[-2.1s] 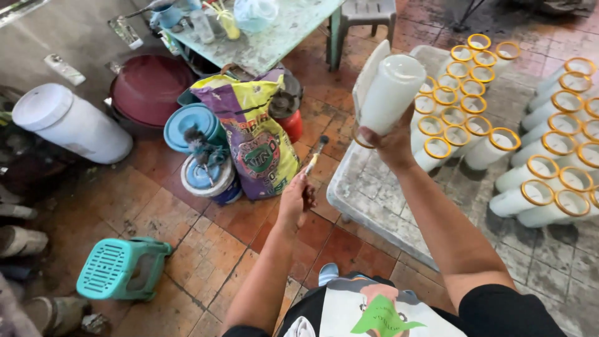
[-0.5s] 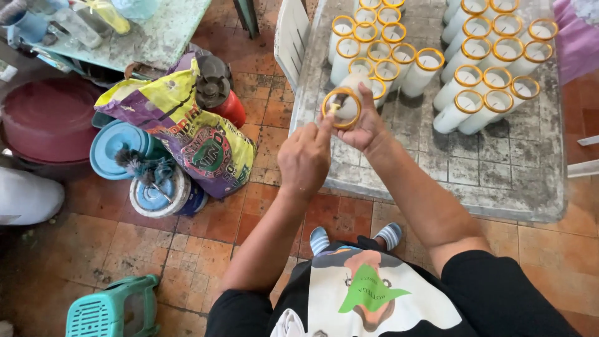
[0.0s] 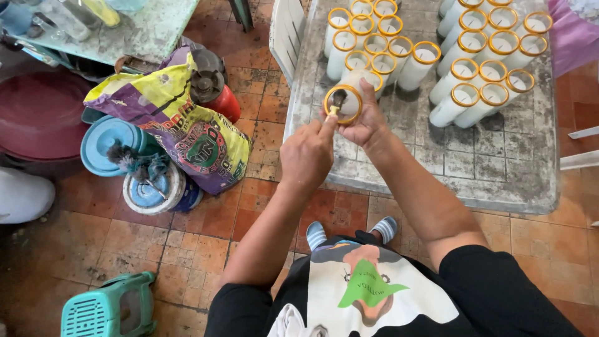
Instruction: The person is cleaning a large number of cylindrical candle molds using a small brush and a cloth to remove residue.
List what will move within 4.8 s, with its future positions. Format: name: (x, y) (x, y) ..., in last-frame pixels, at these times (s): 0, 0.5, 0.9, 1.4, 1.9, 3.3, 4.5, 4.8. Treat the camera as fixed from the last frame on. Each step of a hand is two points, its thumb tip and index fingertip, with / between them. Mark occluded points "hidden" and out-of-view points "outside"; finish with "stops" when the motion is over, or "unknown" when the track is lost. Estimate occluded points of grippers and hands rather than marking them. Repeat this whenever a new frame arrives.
small brush with yellow handle: (334, 109) (338, 113) (327, 111) (331, 103) (284, 126) (384, 117) (368, 117) (334, 104)
white candle glass with gold rim: (348, 98) (344, 96) (345, 97) (345, 101) (361, 94) (516, 127) (510, 113) (510, 113)
left hand: (327, 130)/(334, 118) (328, 129)/(336, 120) (316, 131)/(324, 124) (321, 124)/(330, 116) (269, 148)/(279, 136) (373, 129)/(373, 119) (363, 130)/(355, 117) (330, 118)/(323, 105)
right hand: (363, 76)/(335, 91) (354, 78)/(330, 94) (357, 76)/(333, 93) (355, 81)/(332, 95) (372, 84)/(344, 97) (531, 120)/(505, 120) (492, 141)/(472, 143) (427, 115)/(411, 121)

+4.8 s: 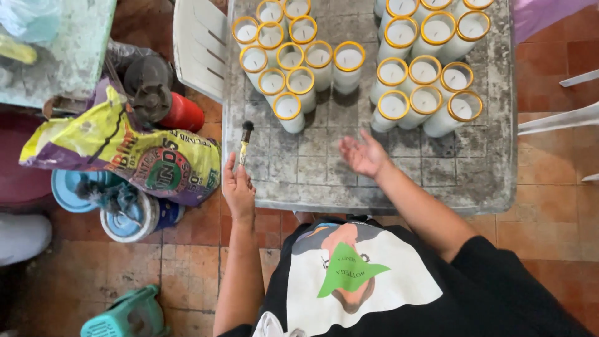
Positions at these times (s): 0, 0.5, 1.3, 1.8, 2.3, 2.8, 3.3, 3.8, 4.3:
small brush with yellow handle: (243, 150) (216, 138) (259, 123) (230, 154) (229, 217) (208, 231) (161, 254) (92, 290) (79, 289)
white candle glass with gold rim: (347, 66) (346, 62) (338, 146) (340, 145) (340, 137) (276, 161) (137, 211) (90, 248) (77, 256)
left hand: (239, 167)/(231, 153) (204, 154)/(204, 140) (243, 140)/(248, 125) (221, 178)/(221, 167) (228, 239)/(227, 226) (204, 250)/(201, 237) (154, 273)/(163, 259) (100, 307)/(86, 304) (89, 306)/(76, 301)
right hand: (362, 128)/(345, 137) (333, 69)/(373, 51) (331, 163)/(352, 128) (358, 148)/(334, 165) (357, 123)/(335, 123) (286, 149)/(273, 156) (152, 222)/(155, 192) (114, 231)/(117, 226) (102, 225)/(104, 230)

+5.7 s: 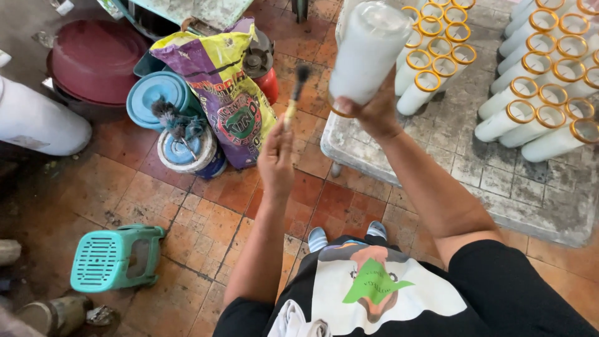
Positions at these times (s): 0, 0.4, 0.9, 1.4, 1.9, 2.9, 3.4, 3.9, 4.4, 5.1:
small brush with yellow handle: (292, 105) (356, 120) (371, 119) (369, 111) (359, 122) (353, 108) (342, 125) (308, 114) (293, 110) (356, 115)
white candle glass with gold rim: (368, 58) (393, 73) (396, 79) (385, 87) (385, 88) (374, 95) (386, 70) (354, 64) (393, 53) (372, 88)
left hand: (291, 136)/(284, 119) (330, 144)/(342, 130) (353, 136)/(363, 125) (350, 131)/(363, 119) (347, 141)/(355, 132) (334, 128)/(345, 117) (324, 142)/(329, 129) (301, 145)/(298, 127) (283, 140)/(278, 121) (339, 136)/(349, 123)
right hand: (339, 100)/(379, 42) (413, 61)/(376, 70) (409, 68)/(382, 77) (399, 75)/(371, 90) (394, 80)/(367, 92) (390, 83)/(362, 93) (375, 77)/(368, 77) (331, 113)/(369, 56) (374, 78)/(379, 60) (387, 76)/(355, 87)

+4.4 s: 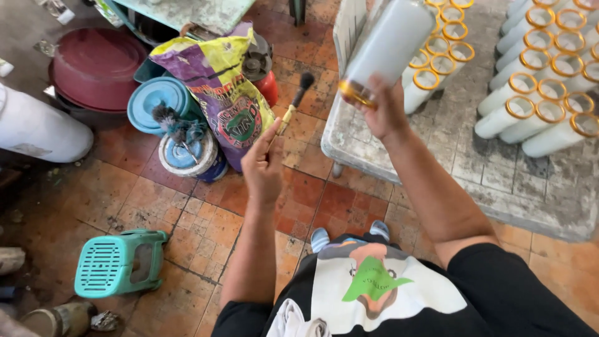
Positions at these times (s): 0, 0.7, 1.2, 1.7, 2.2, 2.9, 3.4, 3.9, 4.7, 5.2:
small brush with yellow handle: (291, 110) (353, 113) (343, 109) (350, 102) (317, 103) (362, 112) (383, 144) (427, 141) stops
white candle glass with gold rim: (388, 51) (371, 86) (376, 85) (387, 93) (413, 58) (467, 76) (517, 141) (518, 149) (550, 141) outside
left hand: (281, 140)/(276, 121) (336, 135)/(346, 122) (332, 133)/(339, 117) (328, 131)/(337, 113) (309, 123)/(317, 113) (348, 129)/(351, 115) (374, 159)/(381, 148) (417, 155)/(428, 145) (502, 173)/(526, 137) (535, 88)/(550, 46)
right hand: (371, 76)/(375, 58) (383, 75)/(351, 86) (385, 78)/(357, 87) (398, 78)/(370, 83) (371, 95)/(414, 58) (393, 110)/(444, 83) (508, 138)/(485, 136) (506, 153)/(482, 145) (500, 199)/(537, 180) (481, 200)/(530, 177)

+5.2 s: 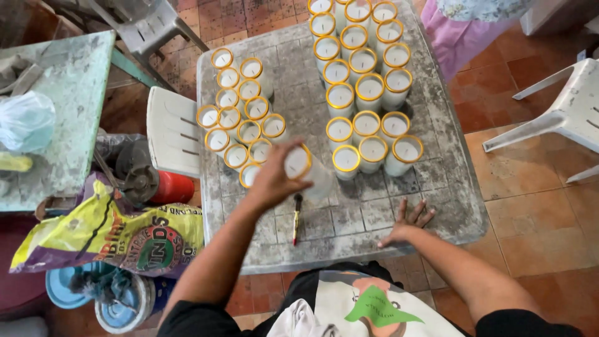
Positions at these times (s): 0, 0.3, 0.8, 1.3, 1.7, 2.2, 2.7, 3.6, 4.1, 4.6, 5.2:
white candle glass with gold rim: (305, 170) (283, 70) (296, 57) (302, 55) (302, 77) stops
white candle glass with gold rim: hidden outside outside outside outside outside outside outside (310, 178) (325, 192) (320, 159)
left hand: (312, 186)/(302, 139) (291, 86)/(274, 42) (305, 66)/(293, 40) (310, 63)/(299, 38) (298, 75)/(282, 40) (332, 20)/outside (337, 17)/outside (287, 1)/outside (302, 187)/(308, 153) (325, 202)/(322, 173) (320, 175)/(320, 148)
right hand: (376, 243)/(407, 196) (379, 247)/(409, 198) (377, 252)/(406, 205) (376, 254)/(405, 207) (378, 254)/(408, 206) (378, 255)/(407, 208) (371, 255)/(400, 211) (370, 251)/(399, 206) (378, 241)/(410, 195) stops

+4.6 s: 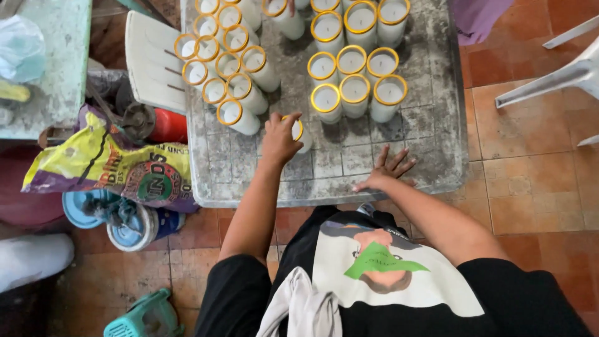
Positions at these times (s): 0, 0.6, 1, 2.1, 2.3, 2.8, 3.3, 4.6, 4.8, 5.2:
white candle glass with gold rim: (296, 134) (295, 98) (290, 48) (293, 17) stops
white candle glass with gold rim: (322, 68) (322, 68) (322, 68) (322, 68) (322, 68) (325, 63) (300, 50) (294, 49) stops
white candle glass with gold rim: (351, 62) (351, 62) (351, 62) (351, 62) (351, 62) (351, 62) (351, 62) (351, 57) (349, 59) (327, 64)
left hand: (300, 146)/(298, 115) (299, 118)/(300, 88) (296, 70)/(297, 39) (297, 3)/outside (312, 44)/(278, 17) (336, 80)/(318, 39) (317, 58)/(286, 30) (367, 70)/(357, 50) (363, 70)/(352, 48) (340, 68)/(327, 46)

